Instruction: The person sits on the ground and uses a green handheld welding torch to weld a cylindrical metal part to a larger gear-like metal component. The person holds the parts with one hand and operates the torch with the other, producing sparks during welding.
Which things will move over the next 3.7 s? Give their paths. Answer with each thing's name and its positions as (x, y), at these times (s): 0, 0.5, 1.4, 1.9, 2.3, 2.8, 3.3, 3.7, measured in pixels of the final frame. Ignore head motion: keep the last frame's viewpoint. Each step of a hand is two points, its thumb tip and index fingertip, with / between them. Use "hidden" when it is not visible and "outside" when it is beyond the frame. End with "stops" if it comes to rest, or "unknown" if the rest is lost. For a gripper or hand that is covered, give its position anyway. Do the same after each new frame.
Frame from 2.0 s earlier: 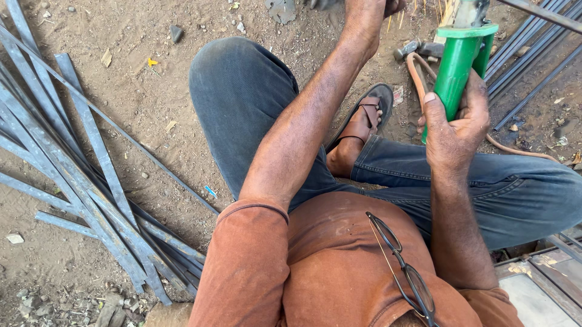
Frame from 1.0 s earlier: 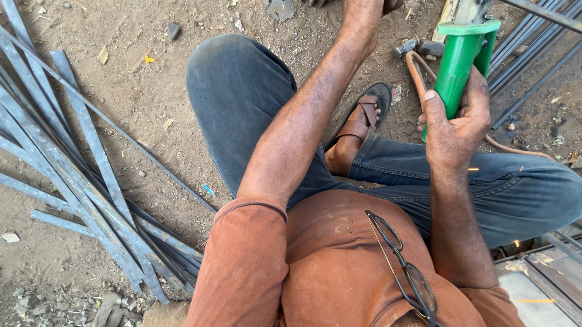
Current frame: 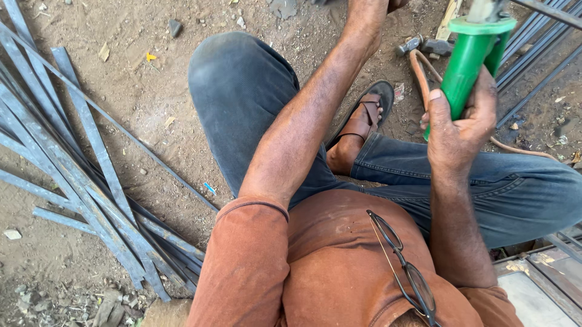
green welding torch: (473, 49) (460, 49) (476, 48) (449, 49) (449, 47) (447, 48) (447, 47) (452, 50)
right hand: (436, 92)/(467, 66) (428, 90)/(459, 65) (453, 99)/(481, 64) (434, 98)/(465, 62) (434, 94)/(463, 59) (433, 94)/(461, 60) (433, 93)/(460, 58) (437, 96)/(468, 59)

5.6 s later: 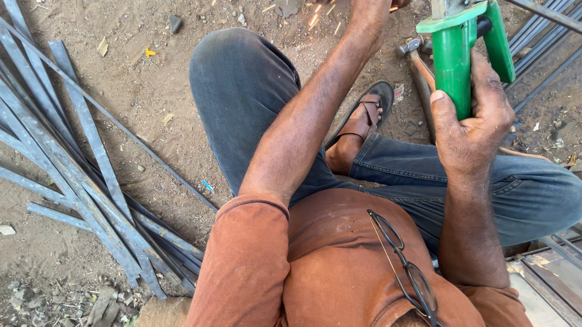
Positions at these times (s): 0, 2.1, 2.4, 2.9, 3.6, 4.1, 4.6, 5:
green welding torch: (453, 44) (454, 44) (454, 43) (481, 40) (457, 40) (565, 55) outside outside
right hand: (440, 93)/(467, 57) (438, 92)/(471, 51) (438, 90)/(471, 50) (452, 91)/(485, 56) (441, 91)/(473, 55) (520, 108)/(521, 87) outside outside

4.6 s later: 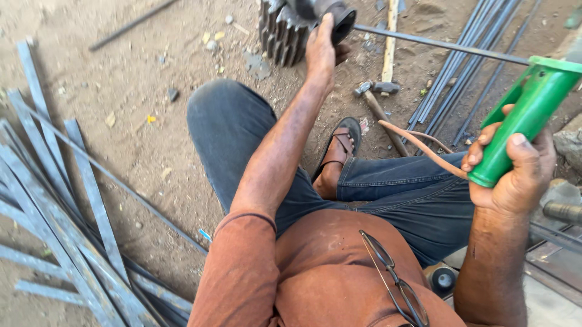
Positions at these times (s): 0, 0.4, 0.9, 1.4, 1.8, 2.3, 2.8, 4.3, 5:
green welding torch: (540, 94) outside (426, 65) (405, 76) (403, 78) (407, 77) (406, 77) (418, 73) (405, 73)
left hand: (324, 18)/(330, 23) (322, 40)/(318, 35) (355, 57)/(335, 56) (352, 56)/(343, 54) (353, 58)/(346, 53) (352, 57)/(346, 52) (355, 58)/(347, 56) (354, 56)/(347, 52) (354, 56)/(347, 51)
right hand: (513, 140)/(507, 121) outside/(575, 73) (422, 100)/(438, 71) (403, 104)/(420, 77) (400, 105)/(417, 78) (402, 102)/(420, 75) (403, 105)/(420, 81) (412, 99)/(428, 73) (402, 101)/(417, 78)

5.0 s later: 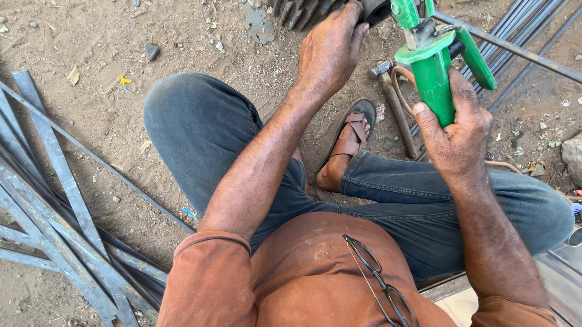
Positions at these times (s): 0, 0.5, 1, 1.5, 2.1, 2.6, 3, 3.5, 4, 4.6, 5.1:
green welding torch: (430, 66) (430, 67) (446, 66) (434, 66) (449, 64) (436, 63) (434, 63) (446, 64) (437, 64) (449, 62) (437, 61)
right hand: (418, 103)/(444, 75) (418, 104)/(444, 76) (431, 102)/(457, 72) (421, 105)/(447, 76) (429, 101)/(455, 69) (423, 102)/(450, 72) (422, 102)/(448, 71) (426, 99)/(453, 68) (425, 101)/(451, 71) (430, 95)/(456, 63) (424, 100)/(451, 69)

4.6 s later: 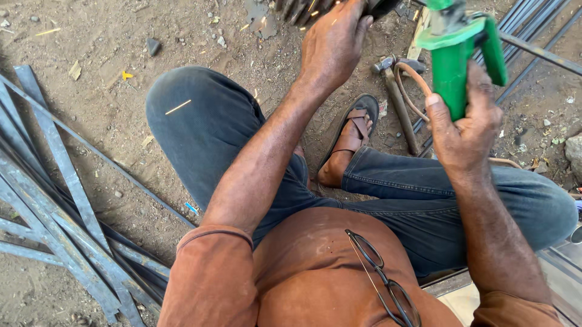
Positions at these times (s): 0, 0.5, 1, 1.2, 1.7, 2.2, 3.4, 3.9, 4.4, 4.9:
green welding torch: (452, 56) (440, 55) (441, 55) (450, 58) (442, 55) (443, 53) (441, 55) (455, 55) (442, 55) (441, 54)

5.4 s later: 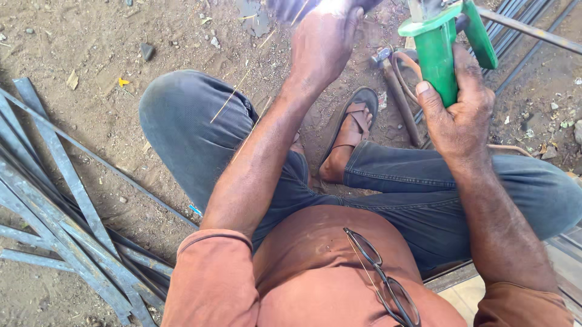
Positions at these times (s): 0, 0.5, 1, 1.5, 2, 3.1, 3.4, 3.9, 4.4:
green welding torch: (435, 43) (440, 43) (435, 42) (440, 42) (435, 40) (435, 41) (437, 42) (454, 43) (438, 42)

